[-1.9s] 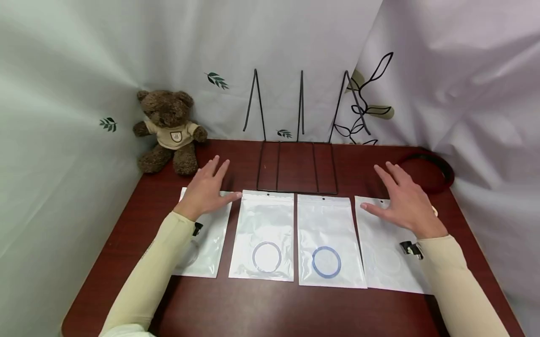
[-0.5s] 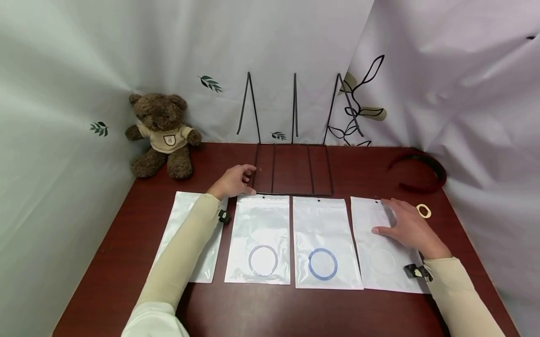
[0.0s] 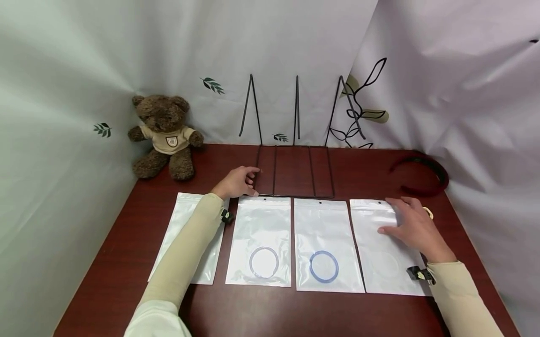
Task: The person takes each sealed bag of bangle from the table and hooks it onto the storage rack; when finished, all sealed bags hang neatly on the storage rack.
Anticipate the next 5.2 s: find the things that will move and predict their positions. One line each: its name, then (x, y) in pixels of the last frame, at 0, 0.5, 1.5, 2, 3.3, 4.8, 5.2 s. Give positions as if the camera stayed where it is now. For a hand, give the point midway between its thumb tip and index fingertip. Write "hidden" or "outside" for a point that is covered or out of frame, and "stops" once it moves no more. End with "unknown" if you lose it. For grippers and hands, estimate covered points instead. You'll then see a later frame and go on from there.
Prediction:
white sealed bag with white bangle: (388, 248) (389, 242) (387, 198) (366, 180) (342, 133) (341, 120) (341, 120)
right hand: (383, 217) (391, 211) (403, 180) (386, 154) (355, 103) (373, 140) (348, 179)

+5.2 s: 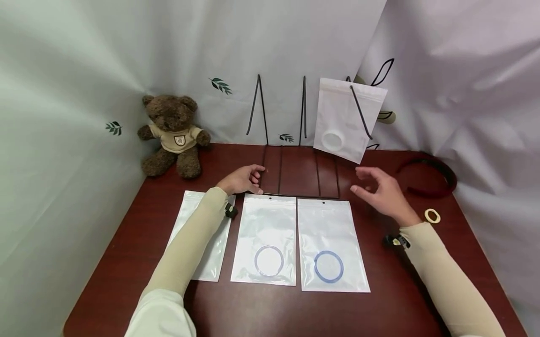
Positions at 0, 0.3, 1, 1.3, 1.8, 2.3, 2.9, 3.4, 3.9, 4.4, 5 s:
white sealed bag with blue bangle: (329, 243) (329, 243) (333, 244) (337, 236) (338, 228) (341, 213) (354, 181) (359, 166) (354, 156) (347, 135) (346, 127)
right hand: (354, 179) (340, 204) (337, 217) (343, 208) (355, 198) (364, 188) (379, 159) (387, 140) (380, 125) (371, 108) (366, 98)

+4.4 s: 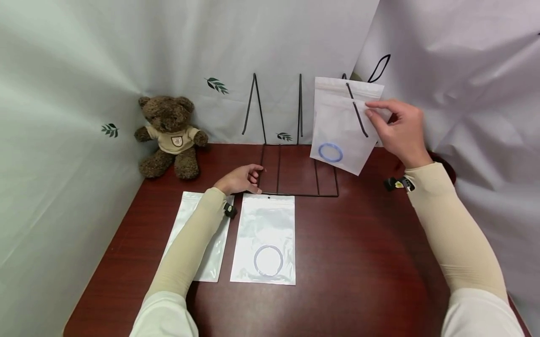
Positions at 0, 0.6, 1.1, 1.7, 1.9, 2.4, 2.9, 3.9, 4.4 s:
white sealed bag with purple bangle: (265, 239) (265, 239) (265, 239) (265, 239) (265, 239) (265, 239) (265, 239) (277, 237) (279, 230)
right hand: (367, 105) (362, 95) (380, 93) (367, 141) (341, 159) (294, 187) (276, 212) (283, 212) (287, 199)

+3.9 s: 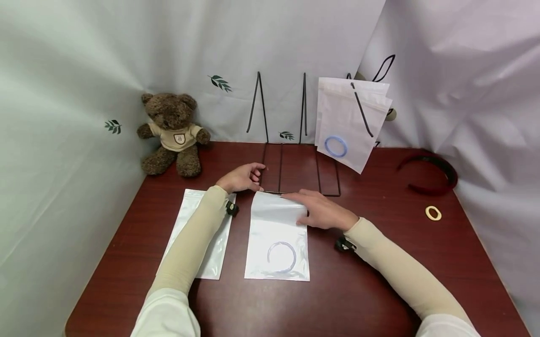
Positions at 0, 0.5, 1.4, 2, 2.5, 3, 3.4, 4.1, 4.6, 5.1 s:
white sealed bag with purple bangle: (278, 236) (281, 228) (301, 176) (303, 165) (304, 155) (303, 135) (302, 122) (302, 114) stops
right hand: (286, 210) (290, 198) (315, 162) (318, 141) (316, 126) (315, 106) (313, 93) (313, 88) (319, 111) (331, 151)

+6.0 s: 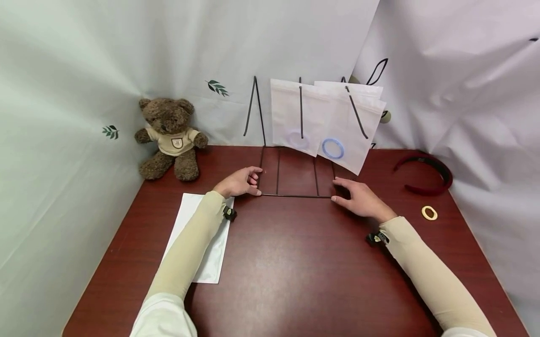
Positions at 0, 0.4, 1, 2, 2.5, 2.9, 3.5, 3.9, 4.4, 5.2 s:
white sealed bag with gray bangle: (208, 245) (208, 245) (208, 245) (198, 240) (198, 240) (203, 232) (222, 208) (233, 184) (243, 163) (248, 163)
left hand: (257, 183) (256, 183) (222, 195) (183, 207) (184, 203) (189, 193) (193, 175) (201, 163) (213, 141) (220, 133)

